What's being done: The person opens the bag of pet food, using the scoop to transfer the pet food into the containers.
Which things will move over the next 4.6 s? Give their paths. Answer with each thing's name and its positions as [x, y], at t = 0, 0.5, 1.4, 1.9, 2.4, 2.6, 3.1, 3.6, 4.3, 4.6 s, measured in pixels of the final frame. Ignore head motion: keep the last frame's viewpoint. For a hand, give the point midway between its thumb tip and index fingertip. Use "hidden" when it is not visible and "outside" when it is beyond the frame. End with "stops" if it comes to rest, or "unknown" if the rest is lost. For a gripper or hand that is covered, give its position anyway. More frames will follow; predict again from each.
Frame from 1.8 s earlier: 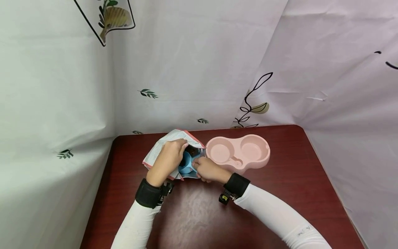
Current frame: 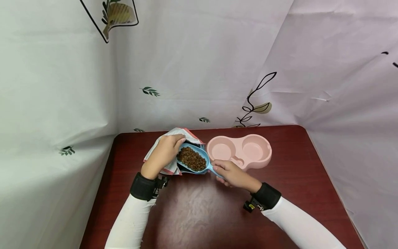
light blue plastic scoop: [197, 161] [204, 162] [239, 155] [242, 157] [242, 157] [241, 157] [241, 156] [242, 154] [242, 149] [241, 147]
right hand: [213, 172] [222, 174] [256, 167] [259, 166] [259, 165] [259, 163] [257, 161] [256, 158] [253, 155] [251, 153]

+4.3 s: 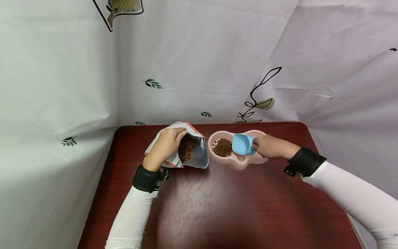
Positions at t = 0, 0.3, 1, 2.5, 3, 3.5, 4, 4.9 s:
light blue plastic scoop: [244, 145] [243, 143] [230, 146] [202, 153] [197, 155] [195, 156] [193, 158] [192, 158]
right hand: [255, 151] [253, 149] [249, 153] [216, 160] [207, 160] [202, 160] [196, 160] [195, 162]

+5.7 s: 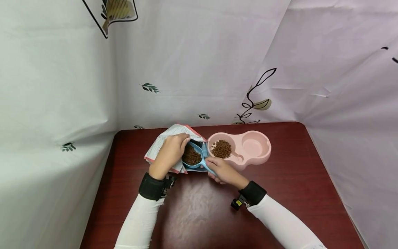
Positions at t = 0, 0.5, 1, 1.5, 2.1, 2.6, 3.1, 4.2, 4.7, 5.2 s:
light blue plastic scoop: [197, 158] [200, 157] [202, 159] [223, 159] [261, 151] [269, 152] [269, 153] [269, 147] [269, 142] [269, 142]
right hand: [205, 166] [212, 169] [216, 170] [239, 173] [275, 166] [285, 162] [285, 160] [284, 150] stops

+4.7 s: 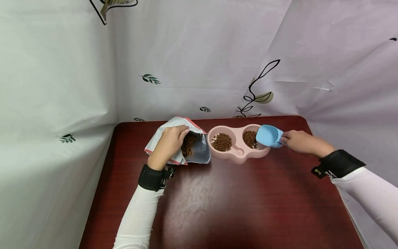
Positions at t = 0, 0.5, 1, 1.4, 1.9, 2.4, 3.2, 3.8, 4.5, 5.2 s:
red and white pet food bag: [178, 142] [178, 142] [178, 142] [178, 142] [178, 142] [179, 142] [179, 142] [179, 142] [178, 143] [182, 151]
light blue plastic scoop: [271, 136] [271, 137] [277, 129] [290, 127] [292, 141] [288, 151] [279, 158] stops
left hand: [190, 130] [190, 130] [190, 130] [191, 131] [191, 131] [190, 130] [190, 130] [191, 130] [188, 130] [187, 138]
right hand: [285, 144] [285, 145] [291, 142] [294, 144] [286, 155] [280, 161] [273, 164] [271, 167] [287, 173] [279, 146]

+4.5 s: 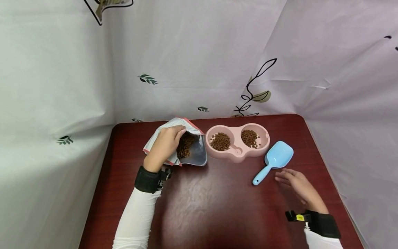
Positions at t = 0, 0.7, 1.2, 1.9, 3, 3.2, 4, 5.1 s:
red and white pet food bag: [177, 142] [180, 151] [183, 156] [180, 154] [178, 150] [179, 155] [196, 171] [202, 159]
left hand: [186, 130] [185, 138] [187, 139] [178, 158] [172, 158] [168, 161] [175, 160] [182, 139]
right hand: [285, 172] [277, 144] [223, 146] [197, 148] [198, 145] [200, 147] [224, 158] [233, 144]

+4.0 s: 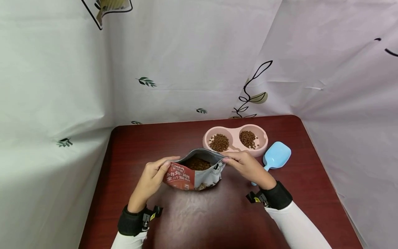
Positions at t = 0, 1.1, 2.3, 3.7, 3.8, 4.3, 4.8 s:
red and white pet food bag: [195, 172] [200, 160] stops
left hand: [174, 161] [181, 140] [187, 133] [198, 142] stops
right hand: [222, 158] [231, 144] [231, 143] [231, 145] [231, 145] [228, 138] [229, 142]

